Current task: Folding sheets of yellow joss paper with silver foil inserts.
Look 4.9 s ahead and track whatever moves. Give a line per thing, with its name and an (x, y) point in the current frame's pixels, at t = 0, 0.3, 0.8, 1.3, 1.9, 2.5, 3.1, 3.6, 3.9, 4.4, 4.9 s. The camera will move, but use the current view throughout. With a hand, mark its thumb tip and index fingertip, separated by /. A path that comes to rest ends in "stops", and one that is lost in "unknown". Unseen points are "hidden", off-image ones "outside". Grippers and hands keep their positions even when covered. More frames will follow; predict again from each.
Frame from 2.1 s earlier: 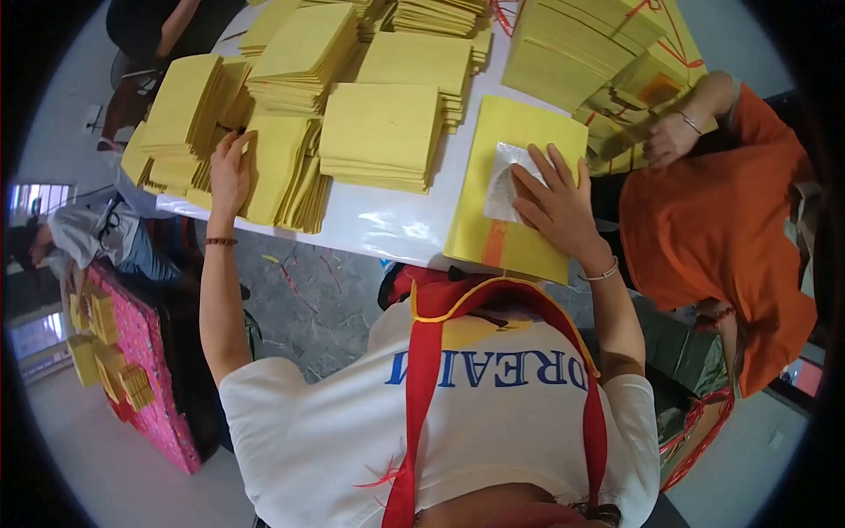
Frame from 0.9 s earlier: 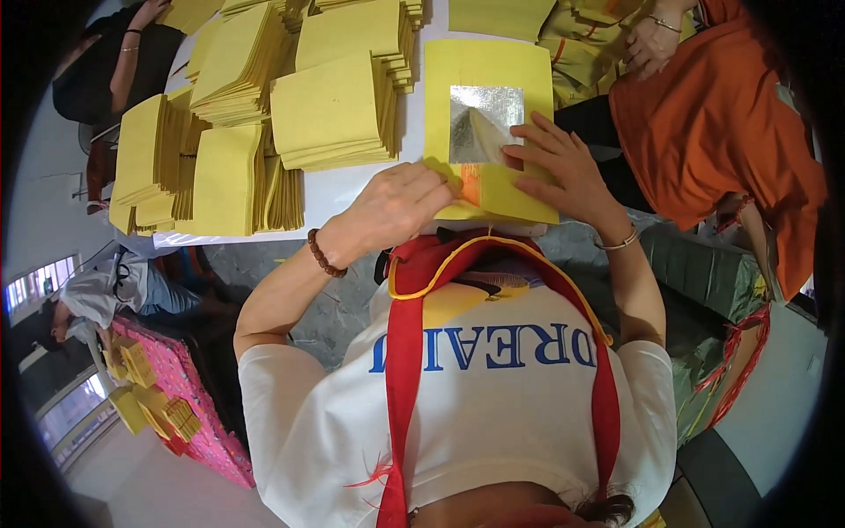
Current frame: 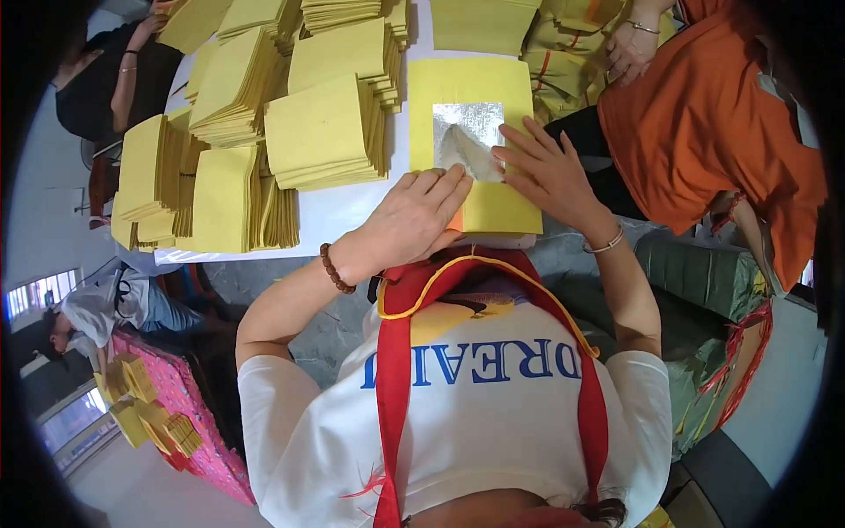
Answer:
left hand: (454, 232)/(469, 179) (466, 234)/(480, 184) (471, 209)/(479, 179) (472, 177)/(465, 171) (465, 158)/(463, 166) (455, 162)/(450, 173) (453, 160)/(449, 174) (456, 196)/(474, 176) (438, 244)/(470, 183) (443, 209)/(471, 172) (441, 190)/(461, 135)
right hand: (509, 178)/(499, 152) (513, 171)/(503, 143) (535, 197)/(502, 164) (524, 218)/(504, 161) (525, 196)/(512, 148) (524, 208)/(510, 156) (551, 177)/(518, 148) (532, 178)/(511, 149) (535, 175)/(511, 151) (535, 173)/(510, 152) (523, 186)/(506, 166)

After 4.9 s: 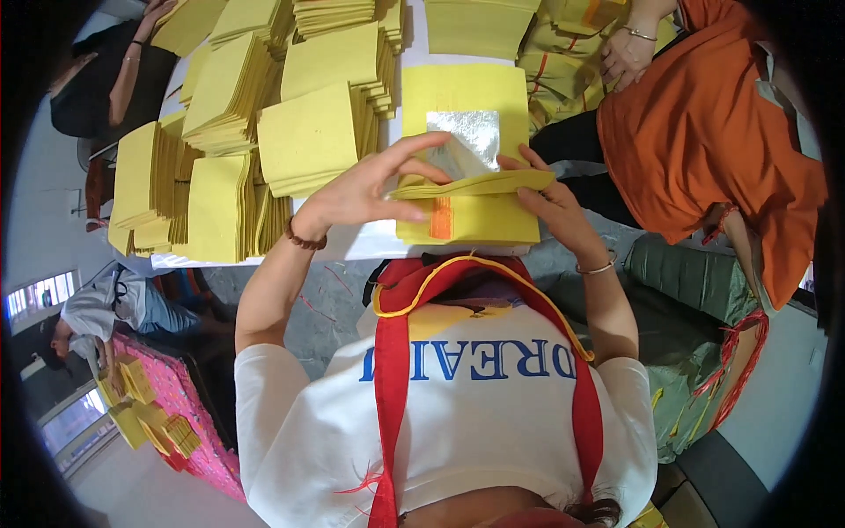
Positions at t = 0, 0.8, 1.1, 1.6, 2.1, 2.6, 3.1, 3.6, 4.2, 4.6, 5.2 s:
yellow joss paper sheets with silver foil: (465, 139) (468, 154) (474, 178) (478, 161) (471, 146) (473, 143) (471, 139) (470, 144) (471, 145) (471, 142) (473, 137)
left hand: (432, 204)/(453, 148) (426, 203)/(449, 184) (428, 228)/(456, 217) (445, 161)/(444, 151) (437, 135)/(442, 136) (424, 126)/(426, 138) (418, 139)/(404, 114) (500, 183)/(511, 123) (482, 159)/(492, 114) (467, 193)/(476, 165) (481, 190)/(501, 150)
right hand: (516, 197)/(499, 176) (522, 192)/(497, 170) (525, 223)/(505, 202) (517, 192)/(512, 168) (516, 164)/(515, 135) (518, 159)/(519, 131) (517, 155)/(519, 130) (515, 153)/(520, 127) (494, 229)/(496, 181) (531, 181)/(535, 150) (522, 134)/(536, 102)

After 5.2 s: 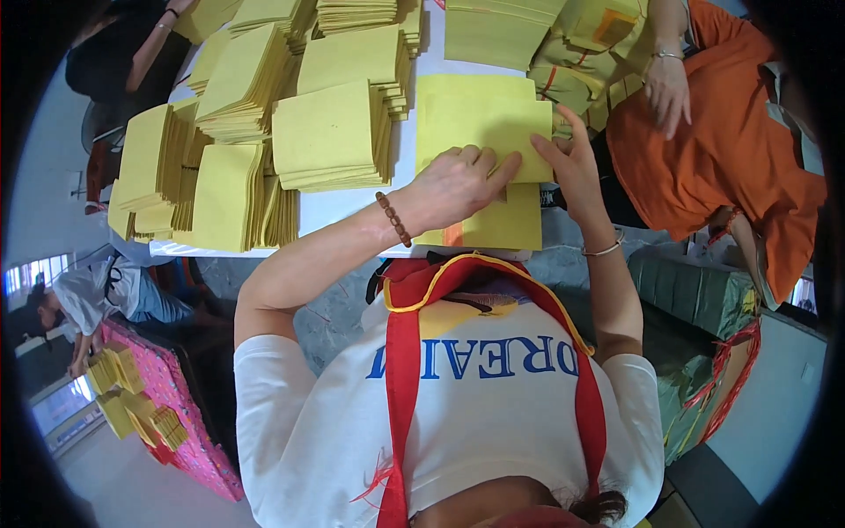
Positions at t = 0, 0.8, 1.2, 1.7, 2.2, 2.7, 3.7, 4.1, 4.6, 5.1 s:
yellow joss paper sheets with silver foil: (486, 143) (223, 170) (233, 194) (223, 194) stops
left hand: (492, 194)/(514, 156) (204, 169)/(221, 150) (209, 184)/(206, 178) (186, 183)/(174, 172) (439, 243)/(446, 214) (442, 227)/(435, 218) (430, 211)/(427, 213) (431, 209)/(426, 210) (433, 192)/(428, 196) (442, 198)/(470, 166)
right hand: (535, 143)/(549, 113) (475, 202)/(462, 155) (514, 176)/(501, 150) (520, 181)/(511, 158) (496, 211)/(487, 186) (490, 217)/(478, 190) (545, 189)/(498, 186) (552, 199)/(500, 187) (517, 232)/(491, 190) (522, 203)/(500, 185)

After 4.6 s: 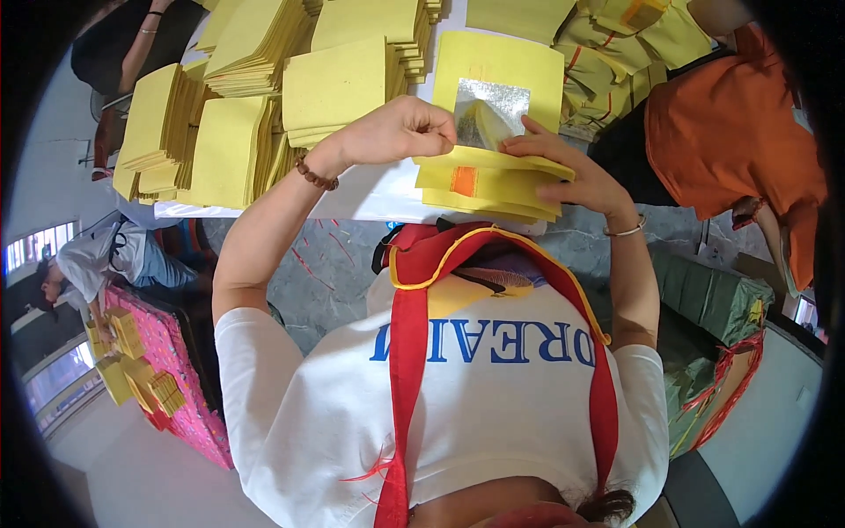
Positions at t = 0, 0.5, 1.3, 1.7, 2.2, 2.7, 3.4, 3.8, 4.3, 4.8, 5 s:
yellow joss paper sheets with silver foil: (492, 115) (494, 117) (503, 106) (500, 104) (495, 103) (502, 99) (495, 97) (496, 96) (550, 123) (449, 94) (327, 108)
left hand: (448, 151)/(442, 156) (457, 161)/(488, 129) (469, 102)/(469, 110) (468, 108)/(465, 106) (452, 82)/(454, 85) (478, 86)/(465, 42) (513, 154)/(528, 93) (499, 151)/(519, 117) (528, 148)/(547, 117) (402, 114)/(377, 72) (283, 119)/(273, 91)
right hand: (534, 201)/(509, 155) (541, 171)/(518, 152) (546, 144)/(544, 127) (546, 126)/(548, 99) (542, 126)/(541, 105) (541, 122)/(543, 102) (523, 175)/(524, 137) (526, 165)/(524, 129) (656, 99)/(589, 80) (500, 95)/(498, 42) (509, 96)/(492, 59)

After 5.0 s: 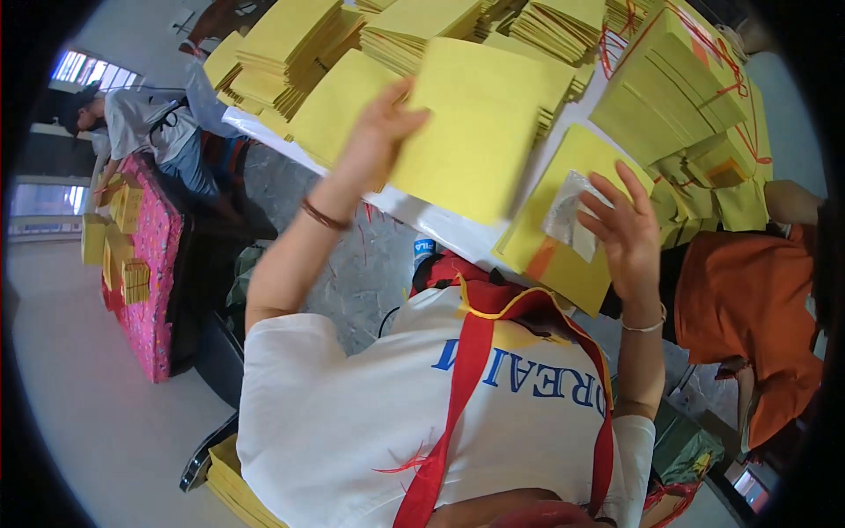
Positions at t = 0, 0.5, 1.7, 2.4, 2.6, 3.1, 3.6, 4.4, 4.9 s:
yellow joss paper sheets with silver foil: (469, 129) (344, 106) stops
left hand: (426, 114)/(421, 82) (321, 86)/(328, 67) (446, 141)/(476, 130) (519, 248)/(522, 238) (527, 250)/(522, 239) (523, 241)/(519, 234) (525, 235)/(523, 233) (545, 230)/(575, 205) (540, 228)/(560, 227)
right hand: (614, 206)/(611, 167) (633, 230)/(624, 209) (590, 256)/(597, 238) (582, 258)/(583, 244) (576, 263)/(583, 244) (569, 263)/(582, 242) (593, 256)/(585, 246) (599, 265)/(594, 243) (600, 268)/(602, 247)

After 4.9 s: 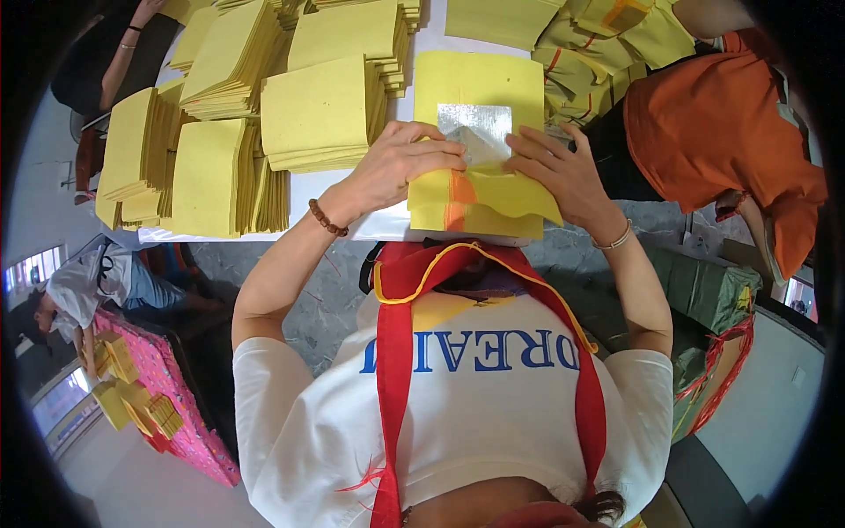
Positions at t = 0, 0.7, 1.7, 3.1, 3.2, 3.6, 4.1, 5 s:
yellow joss paper sheets with silver foil: (477, 140) (482, 111) (476, 110) (491, 91) (534, 145) (487, 122) (229, 152) (239, 170)
left hand: (440, 177)/(461, 164) (446, 113)/(437, 129) (504, 137)/(509, 85) (473, 122)/(491, 77) (492, 155)/(521, 112) (413, 159)/(373, 102) (181, 171)/(186, 143) (206, 176)/(207, 153)
right hand: (529, 180)/(517, 160) (522, 137)/(532, 99) (520, 128)/(521, 106) (557, 124)/(577, 80) (625, 121)/(581, 80) (523, 115)/(509, 71) (250, 164)/(275, 92) (249, 197)/(256, 151)

